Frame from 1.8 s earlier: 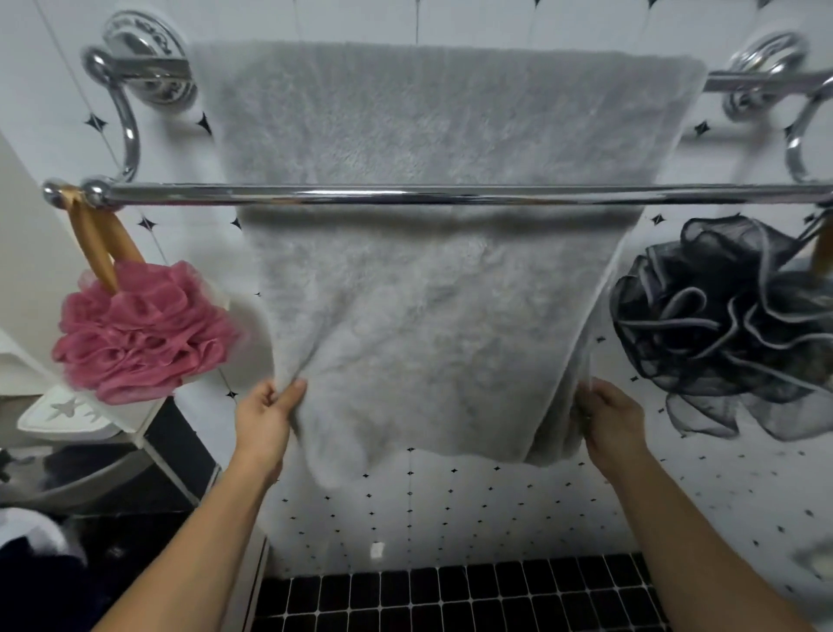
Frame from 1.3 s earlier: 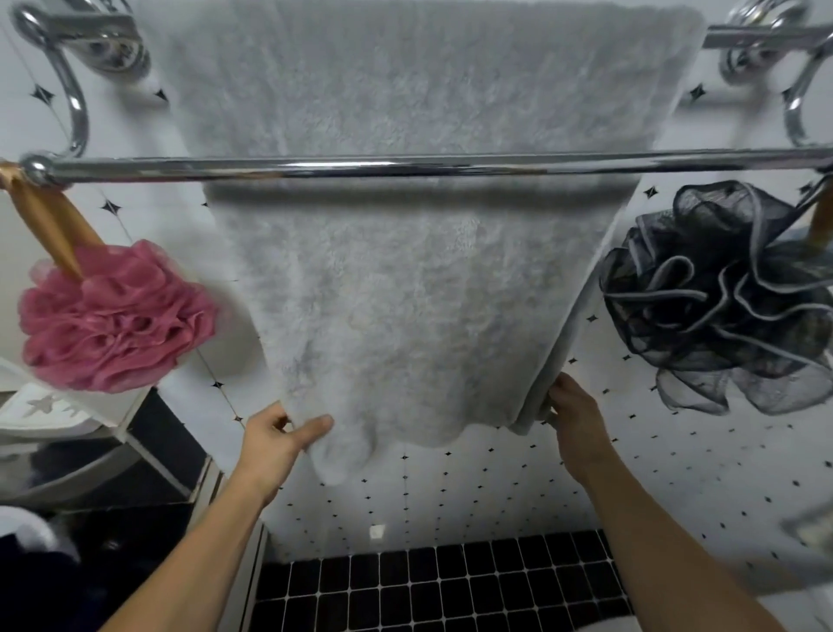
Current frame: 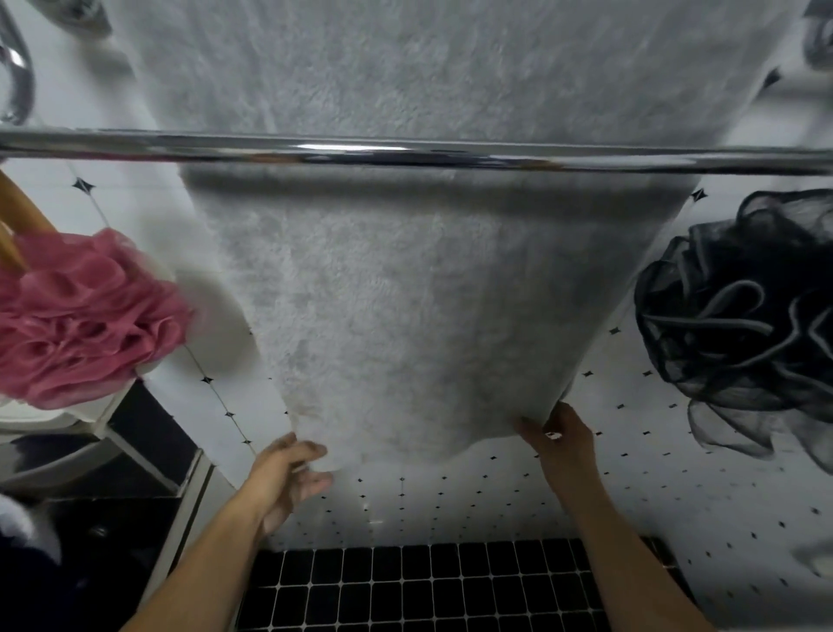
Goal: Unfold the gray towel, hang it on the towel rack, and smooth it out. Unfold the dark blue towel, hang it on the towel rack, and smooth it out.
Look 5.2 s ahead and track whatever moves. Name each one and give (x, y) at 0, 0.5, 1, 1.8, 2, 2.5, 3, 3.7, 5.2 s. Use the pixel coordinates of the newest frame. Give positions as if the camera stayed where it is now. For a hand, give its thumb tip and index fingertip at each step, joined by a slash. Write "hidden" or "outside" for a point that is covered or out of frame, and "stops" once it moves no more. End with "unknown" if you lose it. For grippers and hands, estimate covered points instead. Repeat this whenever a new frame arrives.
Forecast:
gray towel: (436, 228) (439, 224) (445, 228) (502, 308) hidden hidden hidden hidden hidden
dark blue towel: (23, 586) (23, 586) (23, 586) (23, 586) (23, 586) outside outside outside outside
left hand: (325, 452)/(317, 437) (289, 426)/(279, 412) (307, 436)/(296, 454) (293, 448)/(277, 433) (224, 511)/(219, 501) outside outside outside unknown
right hand: (514, 419)/(524, 410) (533, 397)/(547, 412) (513, 407)/(525, 412) (441, 479)/(467, 493) (316, 498)/(347, 505) outside outside/(24, 606) outside outside

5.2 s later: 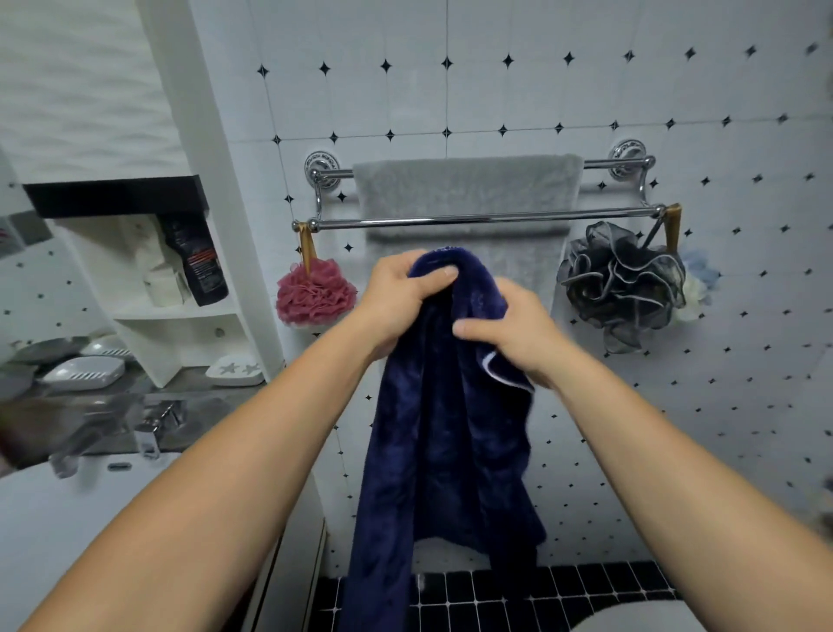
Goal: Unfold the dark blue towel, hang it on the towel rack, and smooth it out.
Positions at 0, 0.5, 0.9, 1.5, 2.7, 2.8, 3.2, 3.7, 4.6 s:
dark blue towel: (449, 424) (452, 423) (451, 391) (432, 385) (407, 440) (399, 431) (402, 419) (412, 438) (444, 434)
left hand: (454, 273)/(462, 269) (433, 310)/(425, 295) (424, 258)/(425, 249) (393, 180)/(393, 177) (381, 301)/(373, 304) (409, 302)/(404, 300) (411, 304)/(438, 300) (419, 334)/(426, 353) (449, 362)/(446, 344)
right hand: (457, 330)/(460, 298) (459, 308)/(451, 314) (448, 338)/(454, 322) (479, 484)/(486, 455) (432, 323)/(425, 271) (409, 313)/(411, 279) (416, 292)/(424, 296) (419, 308)/(432, 307) (473, 342)/(455, 336)

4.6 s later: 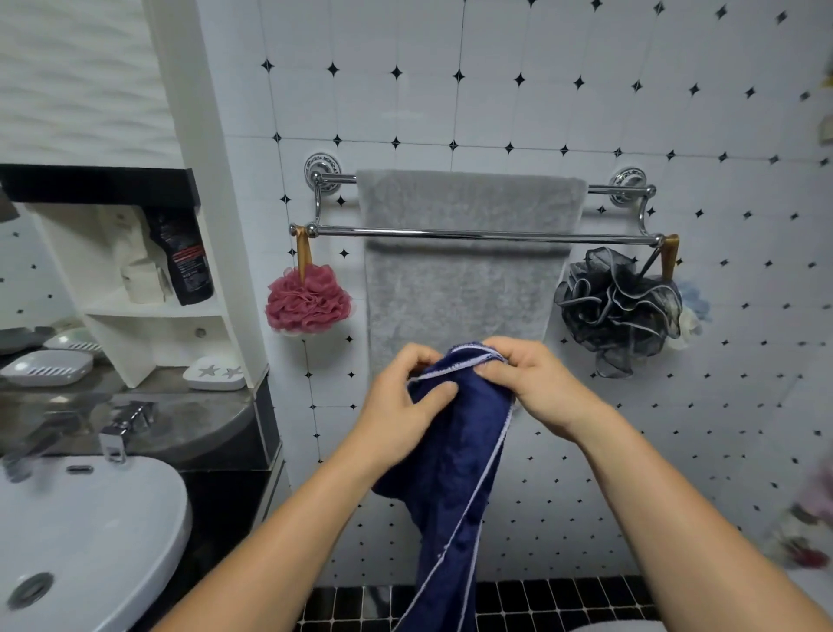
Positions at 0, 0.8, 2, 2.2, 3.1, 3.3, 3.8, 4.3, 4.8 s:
dark blue towel: (453, 476) (454, 504) (452, 510) (457, 525) (438, 489) (422, 470) (460, 489) (432, 487) (433, 480)
left hand: (450, 389)/(448, 370) (457, 374)/(460, 375) (389, 454)/(400, 454) (371, 519)/(371, 503) (353, 358)/(340, 356) (301, 311)/(301, 293) (352, 379)/(360, 360) (322, 360)/(326, 350) (338, 356)/(343, 337)
right hand: (474, 367)/(457, 362) (479, 377)/(465, 364) (483, 354)/(469, 340) (495, 370)/(480, 354) (596, 342)/(587, 352) (545, 407)/(549, 413) (563, 354)/(564, 359) (542, 386)/(539, 389) (556, 366)/(568, 372)

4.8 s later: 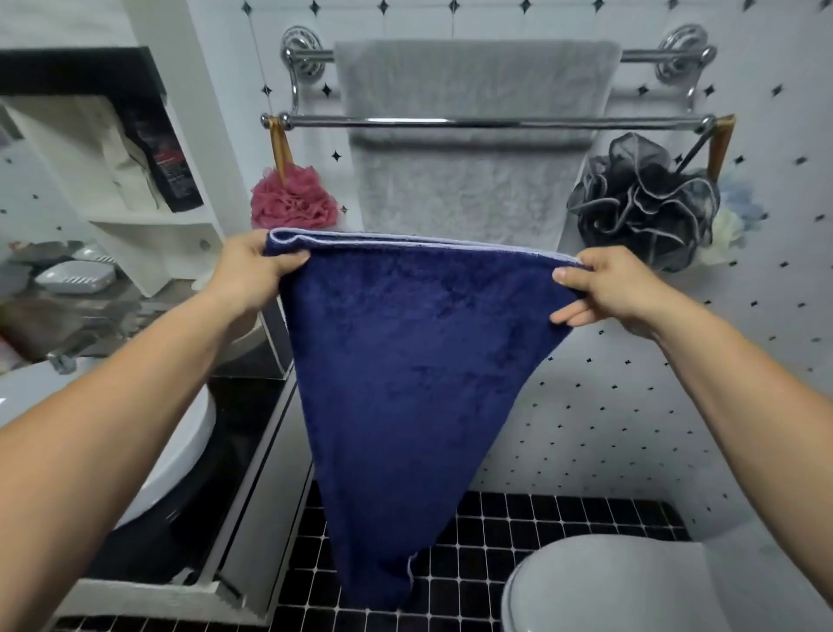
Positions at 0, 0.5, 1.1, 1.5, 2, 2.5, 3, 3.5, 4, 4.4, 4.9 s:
dark blue towel: (404, 384) (442, 315) (457, 242) (452, 209) (454, 222) (462, 244) (477, 248) (461, 254) (464, 271) (450, 258) (462, 227)
left hand: (307, 255)/(312, 235) (333, 196)/(335, 190) (367, 130)/(364, 119) (345, 74)/(352, 92) (379, 118)/(360, 133) (379, 133)/(369, 154) (367, 260)/(366, 282) (349, 358)/(350, 381) (350, 406)/(352, 429) (354, 384)/(346, 378) (351, 103)/(350, 115)
right hand: (553, 274)/(564, 281) (560, 209)/(550, 204) (585, 145)/(585, 125) (608, 63)/(580, 83) (581, 97)/(594, 127) (586, 130)/(583, 160) (567, 264)/(569, 292) (545, 366)/(537, 402) (539, 415)/(532, 450) (555, 408)/(556, 421) (599, 127)/(604, 148)

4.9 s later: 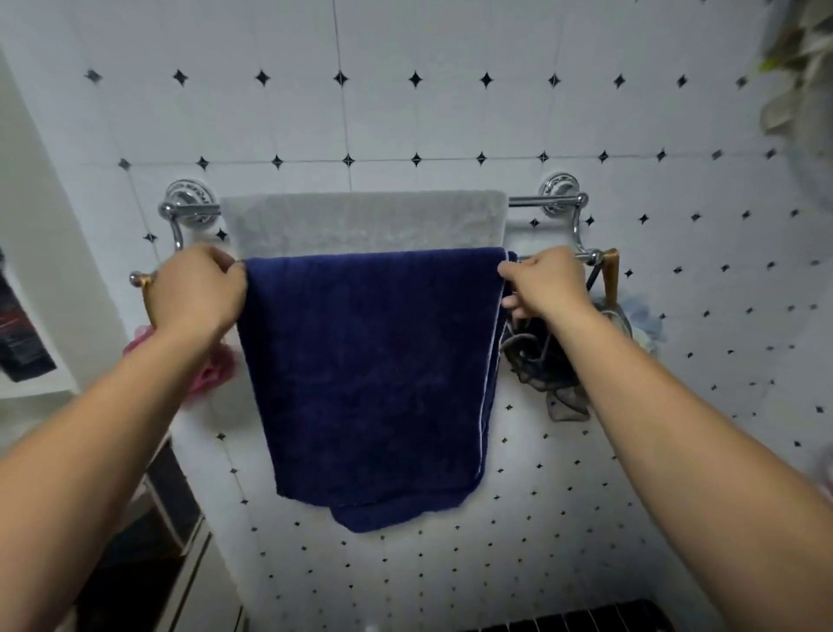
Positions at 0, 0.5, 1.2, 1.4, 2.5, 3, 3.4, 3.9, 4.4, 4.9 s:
dark blue towel: (375, 378) (376, 381) (384, 386) (385, 374) (367, 385) (391, 391) (391, 387) (389, 392) (398, 391) (393, 384)
left hand: (235, 261)/(238, 269) (247, 310)/(241, 325) (255, 263)/(258, 271) (262, 265)/(262, 272) (240, 276)/(245, 275) (245, 260)/(246, 264) (256, 290)/(247, 279) (260, 288)/(248, 259) (263, 288)/(249, 273) (269, 275)/(289, 258)
right hand: (500, 267)/(509, 284) (500, 297)/(519, 305) (486, 265)/(504, 278) (504, 239)/(513, 248) (485, 245)/(493, 263) (508, 249)/(527, 262) (502, 272)/(504, 272) (507, 262)/(512, 272) (522, 265)/(532, 260) (499, 266)/(492, 251)

